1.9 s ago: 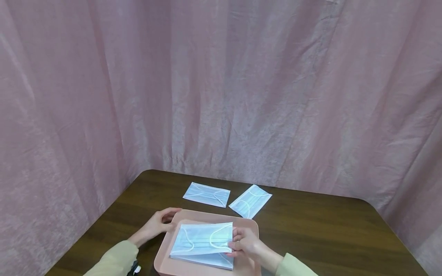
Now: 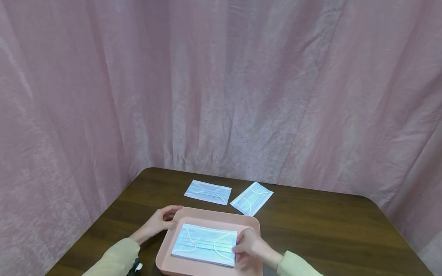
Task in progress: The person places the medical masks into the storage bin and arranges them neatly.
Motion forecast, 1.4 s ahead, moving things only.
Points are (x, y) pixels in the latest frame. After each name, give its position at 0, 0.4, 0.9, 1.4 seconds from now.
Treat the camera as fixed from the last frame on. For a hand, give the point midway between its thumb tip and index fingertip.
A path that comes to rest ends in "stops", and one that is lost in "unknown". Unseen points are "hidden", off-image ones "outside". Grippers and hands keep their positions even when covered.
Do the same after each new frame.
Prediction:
right hand: (232, 247) (234, 246) (245, 206) (258, 200)

